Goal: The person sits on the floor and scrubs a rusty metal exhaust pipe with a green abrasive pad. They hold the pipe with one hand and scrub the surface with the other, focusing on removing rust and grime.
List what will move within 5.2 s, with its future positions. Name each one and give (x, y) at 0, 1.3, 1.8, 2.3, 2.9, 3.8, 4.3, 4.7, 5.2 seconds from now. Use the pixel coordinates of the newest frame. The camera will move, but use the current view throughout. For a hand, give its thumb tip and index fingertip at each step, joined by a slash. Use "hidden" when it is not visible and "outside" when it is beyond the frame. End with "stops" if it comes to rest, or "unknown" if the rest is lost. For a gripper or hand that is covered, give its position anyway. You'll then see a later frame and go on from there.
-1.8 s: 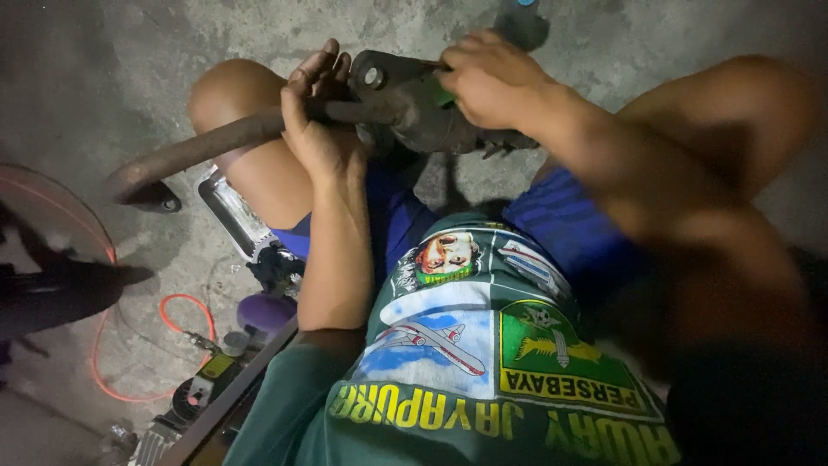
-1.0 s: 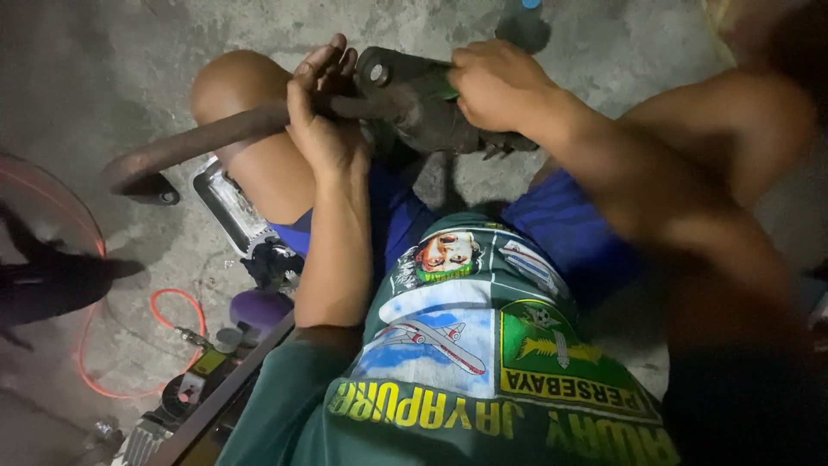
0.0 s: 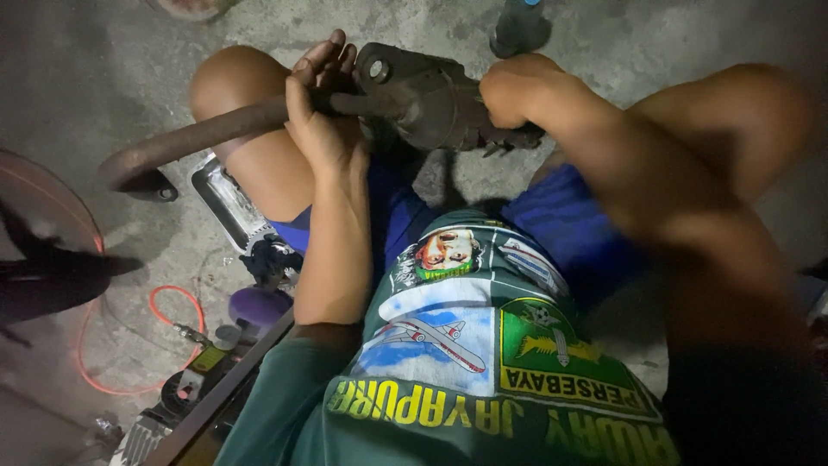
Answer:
rusty metal exhaust pipe: (352, 104) (333, 95) (316, 91) (314, 85) (310, 85) (330, 95) (326, 96) (324, 97) (321, 91)
green abrasive pad: hidden (443, 80) (483, 83) (469, 80) (494, 83) (450, 68) (444, 74) (450, 72) (454, 78)
left hand: (303, 69)/(325, 45) (305, 60)/(321, 38) (307, 57)/(317, 44) (294, 45)/(307, 38) (279, 41)/(290, 31) (303, 64)/(315, 46) (301, 67)/(316, 47) (300, 70)/(311, 43) (292, 63)/(305, 39)
right hand: (504, 93)/(509, 91) (458, 91)/(443, 72) (485, 94)/(492, 87) (474, 91)/(474, 84) (496, 91)/(493, 87) (464, 73)/(442, 60) (461, 76)/(426, 68) (464, 78)/(433, 63) (472, 83)/(437, 66)

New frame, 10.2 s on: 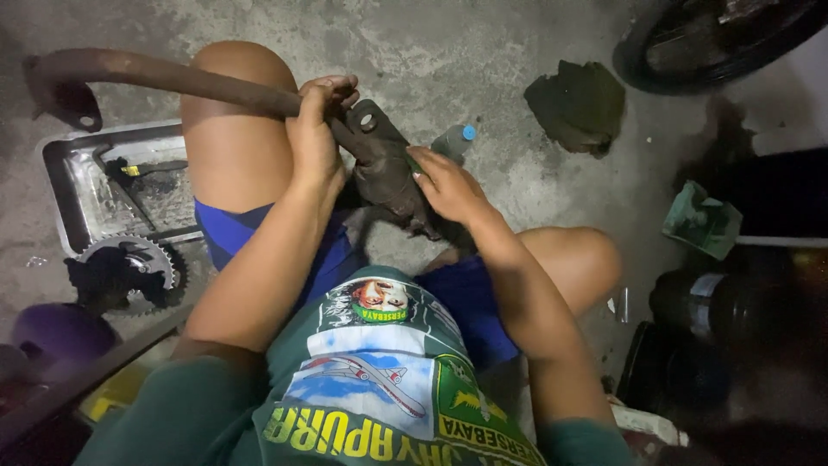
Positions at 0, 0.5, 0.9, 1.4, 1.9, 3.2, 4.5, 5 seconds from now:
rusty metal exhaust pipe: (329, 122) (327, 122) (327, 118) (325, 116) (315, 110) (321, 113) stops

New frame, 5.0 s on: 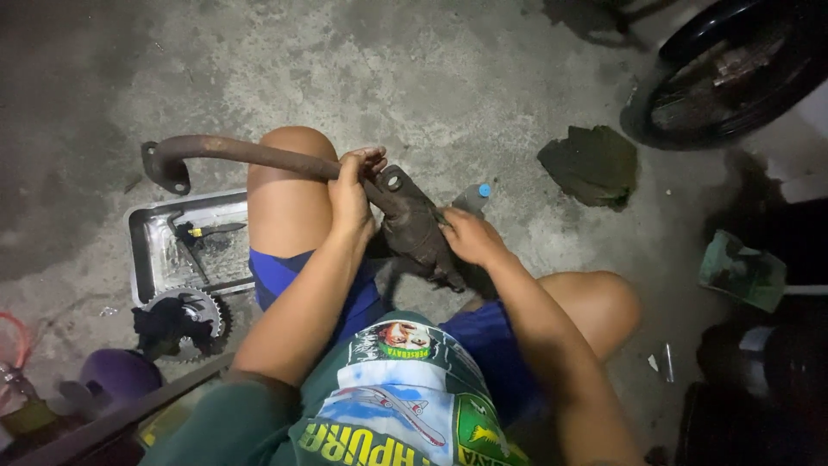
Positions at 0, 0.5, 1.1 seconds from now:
right hand: (445, 229)/(441, 219) (442, 231)/(444, 226) (446, 234)/(453, 234)

